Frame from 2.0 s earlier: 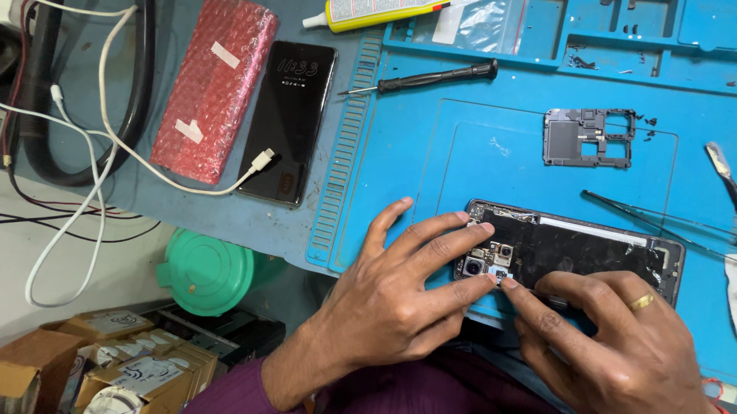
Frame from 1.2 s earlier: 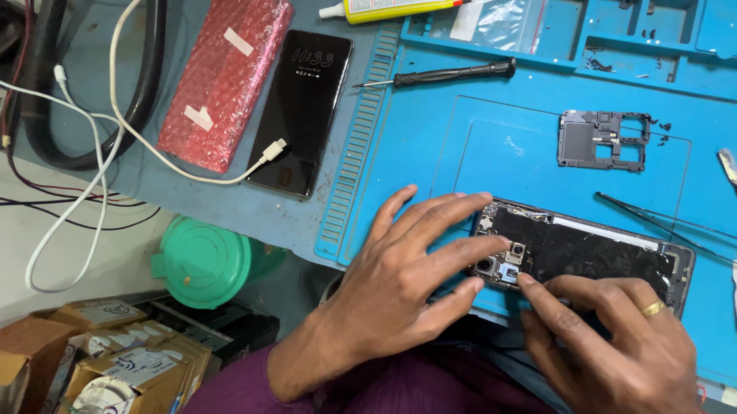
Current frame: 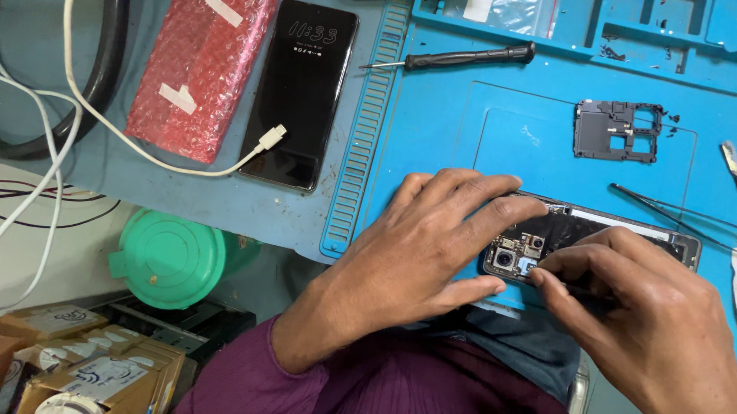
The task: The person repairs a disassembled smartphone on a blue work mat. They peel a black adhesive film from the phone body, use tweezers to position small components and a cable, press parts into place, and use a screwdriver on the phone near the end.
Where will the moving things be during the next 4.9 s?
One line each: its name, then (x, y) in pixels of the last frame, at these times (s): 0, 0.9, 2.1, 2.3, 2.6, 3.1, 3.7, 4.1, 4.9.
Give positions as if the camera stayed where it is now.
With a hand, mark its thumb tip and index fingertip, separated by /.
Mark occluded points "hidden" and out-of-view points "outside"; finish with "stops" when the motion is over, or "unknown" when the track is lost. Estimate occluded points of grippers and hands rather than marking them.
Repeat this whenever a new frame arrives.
black plastic motherboard cover with camera cutouts: (617, 131) (617, 131) (617, 131) (617, 131) (617, 131) (612, 128) (611, 223) (596, 210) (526, 225)
left hand: (499, 293)/(539, 203) (491, 287)/(527, 266) (473, 292)/(505, 279) (472, 284)/(507, 276) (464, 278)/(505, 267) (477, 273)/(516, 243) (542, 214)/(553, 168) (537, 206)/(542, 143) (476, 274)/(509, 170)
right hand: (544, 281)/(551, 266) (543, 281)/(561, 273) (523, 330)/(512, 297) (524, 317)/(517, 285) (587, 230)/(617, 169) (572, 148)/(619, 110) (617, 185)/(622, 154) (571, 243)/(588, 157) (527, 264)/(543, 194)

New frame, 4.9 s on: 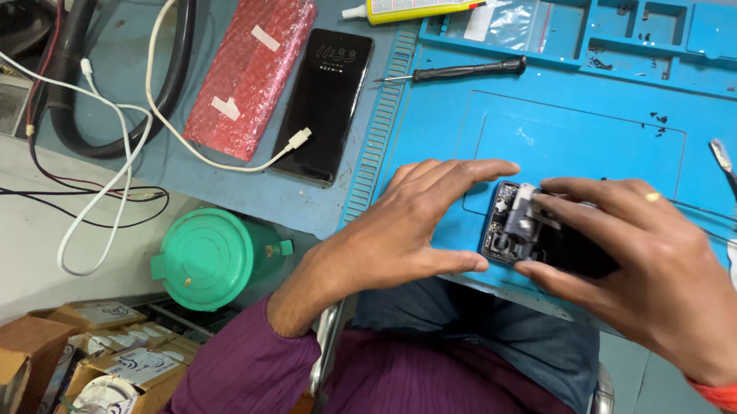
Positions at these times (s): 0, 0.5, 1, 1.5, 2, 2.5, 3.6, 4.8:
left hand: (482, 270)/(510, 171) (487, 275)/(519, 170) (492, 254)/(520, 174) (493, 261)/(526, 182) (497, 264)/(528, 175) (498, 264)/(528, 177) (493, 267)/(522, 201) (486, 283)/(539, 216)
right hand: (535, 265)/(548, 196) (524, 264)/(526, 199) (527, 265)/(526, 206) (544, 262)/(529, 197) (545, 270)/(539, 214) (544, 269)/(537, 221) (561, 301)/(539, 266) (536, 289)/(560, 208)

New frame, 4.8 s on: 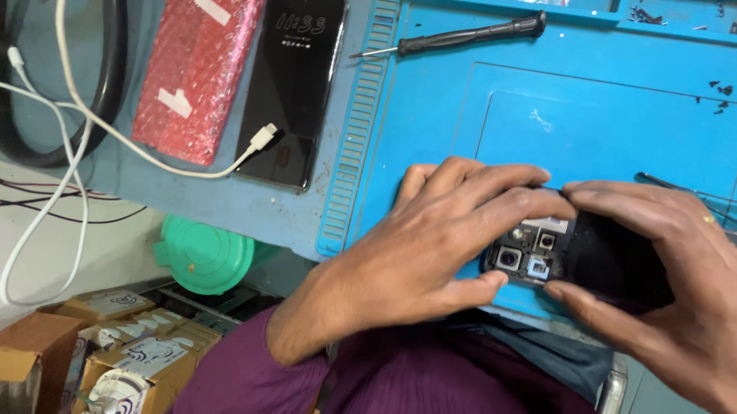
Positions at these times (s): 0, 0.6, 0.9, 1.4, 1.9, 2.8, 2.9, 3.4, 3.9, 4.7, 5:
opened smartphone with exposed battery and cameras: (608, 248) (608, 248) (608, 248) (608, 248) (608, 248) (608, 248) (608, 248) (608, 248) (608, 248) (633, 270) (633, 194)
black plastic motherboard cover with camera cutouts: (531, 236) (518, 264) (512, 273) (513, 263) (524, 245) (525, 231) (525, 229) (526, 224) (529, 216) (536, 216) (613, 111)
left hand: (494, 285)/(559, 211) (487, 324)/(517, 303) (495, 332)/(512, 311) (486, 318)/(516, 299) (497, 299)/(532, 284) (497, 288)/(531, 269) (497, 285)/(525, 266) (498, 273)/(513, 259) (492, 258)/(529, 233) (502, 273)/(536, 252) (517, 210)/(509, 137)
right hand: (552, 287)/(586, 197) (527, 320)/(578, 291) (525, 329)/(574, 313) (519, 316)/(561, 288) (552, 293)/(552, 221) (543, 276)/(561, 215) (545, 273)/(551, 206) (558, 265)/(540, 206) (570, 205)/(574, 175) (579, 188)/(567, 185) (687, 121)/(654, 104)

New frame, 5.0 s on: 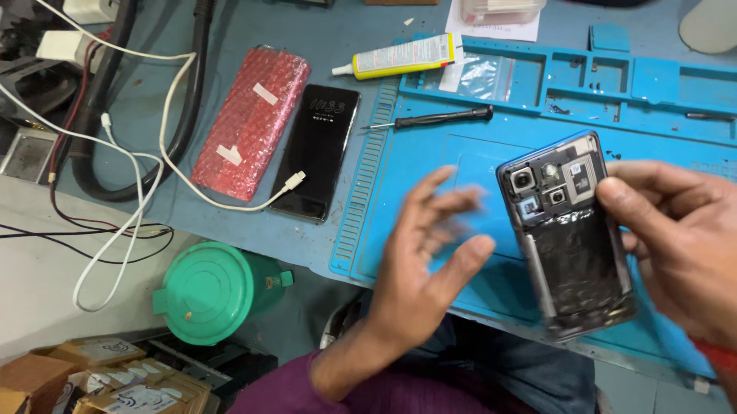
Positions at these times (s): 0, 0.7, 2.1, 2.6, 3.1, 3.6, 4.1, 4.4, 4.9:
opened smartphone with exposed battery and cameras: (567, 236) (531, 288) (523, 309) (529, 261) (544, 286) (538, 273) (548, 262) (559, 253) (570, 255)
black plastic motherboard cover with camera cutouts: (554, 179) (569, 253) (563, 250) (516, 205) (535, 233) (519, 222) (498, 239) (510, 234) (511, 241)
left hand: (484, 248)/(474, 194) (524, 251)/(528, 232) (517, 265)/(525, 224) (501, 240)/(486, 197) (515, 268)/(509, 220) (507, 259)/(489, 218) (468, 273)/(432, 193) (498, 247)/(481, 170) (583, 161)/(577, 143)
right hand: (604, 186)/(583, 175) (604, 253)/(579, 210) (596, 246)/(576, 225) (563, 266)/(565, 212) (585, 248)/(558, 233) (554, 259)/(564, 209) (539, 318)/(548, 235) (556, 306)/(551, 242) outside

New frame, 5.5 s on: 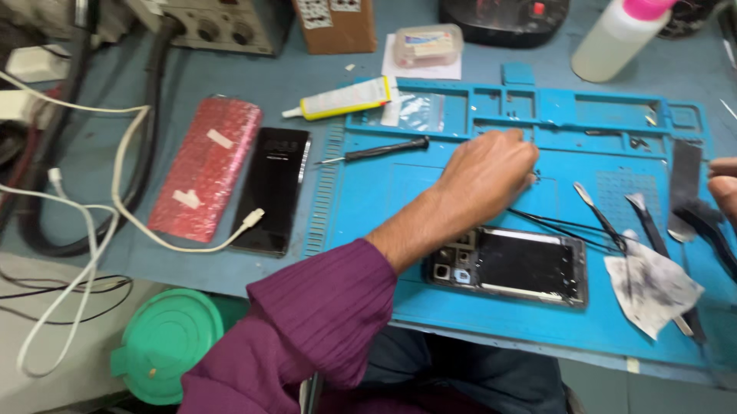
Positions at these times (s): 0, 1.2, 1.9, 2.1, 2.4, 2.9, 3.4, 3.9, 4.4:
black precision screwdriver: hidden (566, 150) (565, 155) (570, 153) (562, 159) (548, 185) (531, 196) (527, 209) (534, 195)
tiny screw: hidden hidden (466, 210) (466, 209) (469, 210) (480, 228) (475, 232) (475, 231) (480, 237)
left hand: (533, 176)/(520, 167) (430, 200)/(421, 166) (464, 218)/(462, 177) (465, 218)/(461, 177) (467, 219)/(466, 178) (474, 234)/(487, 199) (462, 241)/(483, 207) (455, 279)/(471, 255) (463, 302)/(469, 268)
right hand: (690, 171)/(683, 157) (577, 132)/(575, 119) (606, 132)/(605, 104) (612, 129)/(609, 105) (596, 137)/(595, 105) (551, 190)/(566, 143) (540, 206)/(544, 170) (527, 215)/(534, 171) (526, 208)/(544, 157)

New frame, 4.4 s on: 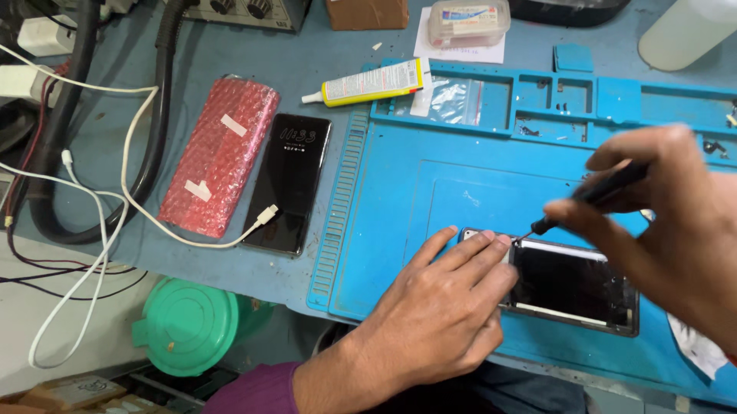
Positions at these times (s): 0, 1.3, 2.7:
black precision screwdriver: (585, 199) (638, 175) (610, 199)
left hand: (491, 311)/(500, 274) (549, 190)/(551, 174) (477, 242)/(468, 213)
right hand: (572, 213)/(602, 156) (627, 189)/(656, 153) (590, 195)/(648, 134)

